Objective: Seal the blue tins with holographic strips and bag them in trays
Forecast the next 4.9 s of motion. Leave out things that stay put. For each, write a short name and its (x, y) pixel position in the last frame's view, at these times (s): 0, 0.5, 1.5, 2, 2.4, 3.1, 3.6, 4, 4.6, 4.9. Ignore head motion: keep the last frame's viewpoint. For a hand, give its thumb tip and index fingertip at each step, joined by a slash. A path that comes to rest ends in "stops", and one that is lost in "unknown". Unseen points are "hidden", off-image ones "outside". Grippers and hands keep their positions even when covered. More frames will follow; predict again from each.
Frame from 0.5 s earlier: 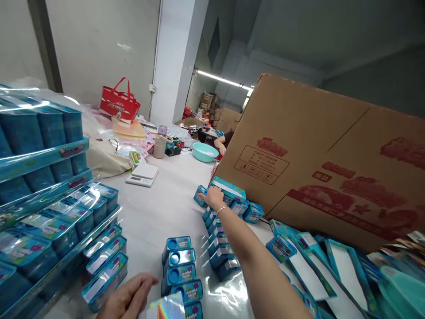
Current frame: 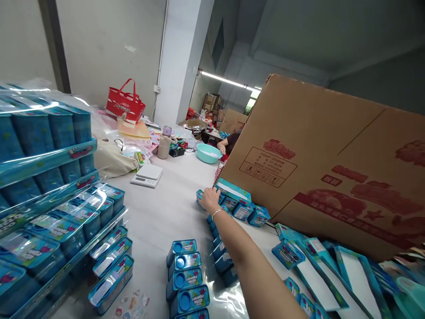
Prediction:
pair of blue tins: (202, 198) (245, 243) outside outside outside outside outside stops
right hand: (200, 198)/(205, 194) (252, 241)/(248, 225) outside outside outside outside outside outside outside outside

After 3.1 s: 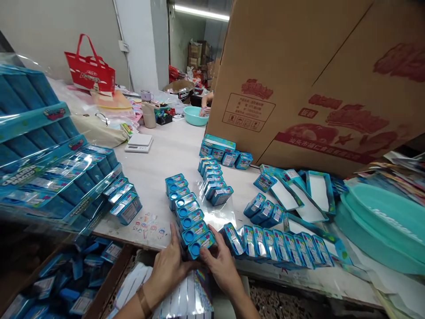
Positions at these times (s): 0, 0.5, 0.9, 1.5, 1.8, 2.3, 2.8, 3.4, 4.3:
sheet of holographic strips with white gaps: (178, 297) (161, 308) (168, 296) (186, 318) outside outside outside (186, 301) outside
holographic strip: hidden hidden hidden hidden hidden hidden outside (193, 250) (202, 242)
left hand: (193, 255)/(172, 220) (179, 258)/(171, 238) (190, 278)/(194, 264) (214, 295)/(213, 308) (211, 290)/(211, 304) (209, 285)/(210, 297) outside/(197, 289) (187, 251)/(187, 271) (196, 271)/(190, 287)
right hand: (200, 244)/(206, 224) (212, 275)/(217, 248) (207, 272)/(205, 251) (220, 280)/(215, 285) (227, 291)/(213, 285) (222, 289)/(211, 287) (218, 266)/(221, 278) (202, 237)/(203, 245) (217, 261)/(212, 250)

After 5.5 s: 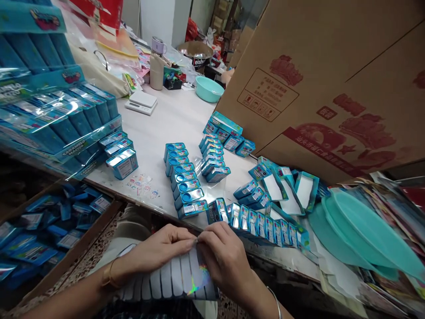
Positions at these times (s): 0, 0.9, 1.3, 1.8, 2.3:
sheet of holographic strips with white gaps: (169, 276) (171, 267) (177, 256) (171, 245) (168, 228)
holographic strip: hidden hidden (210, 243) (185, 208) (186, 196)
left hand: (197, 244)/(199, 258) (194, 232)/(191, 243) (186, 233)/(191, 230) (181, 207)/(176, 224) (180, 196)/(175, 210)
right hand: (204, 242)/(199, 245) (205, 238)/(196, 237) (216, 226)/(216, 235) (197, 199)/(198, 199) (193, 192)/(191, 192)

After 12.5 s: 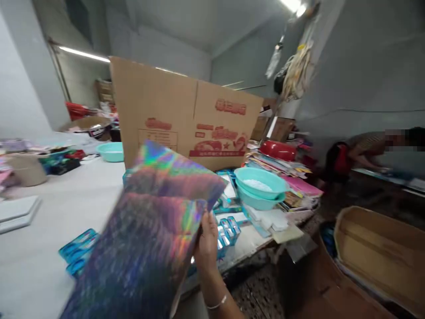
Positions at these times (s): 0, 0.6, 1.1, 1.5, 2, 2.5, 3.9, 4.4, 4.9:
holographic sheet: (149, 239) hidden hidden hidden (219, 278) (153, 311) (153, 279) (156, 290) outside

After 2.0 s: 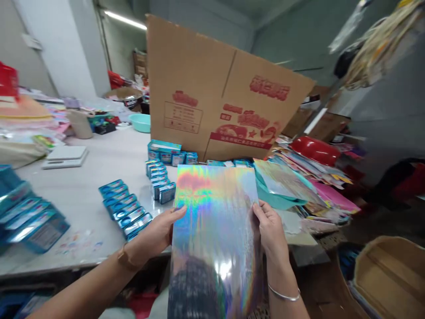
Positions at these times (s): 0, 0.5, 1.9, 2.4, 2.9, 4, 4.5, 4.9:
holographic sheet: (216, 244) (157, 248) (161, 227) (161, 235) (159, 258) (138, 255) (112, 261) (108, 267)
left hand: (193, 209)/(199, 211) (120, 238)/(128, 235) (124, 229)/(108, 208) (121, 244)/(126, 230) (122, 235)/(125, 245) (130, 227)/(131, 247) (114, 226)/(124, 226) (106, 230)/(118, 223)
right hand: (253, 204)/(250, 206) (196, 212)/(196, 212) (196, 214)/(213, 198) (198, 234)/(198, 223) (201, 234)/(203, 246) (147, 237)/(137, 233) (126, 237)/(119, 233) (119, 240)/(111, 239)

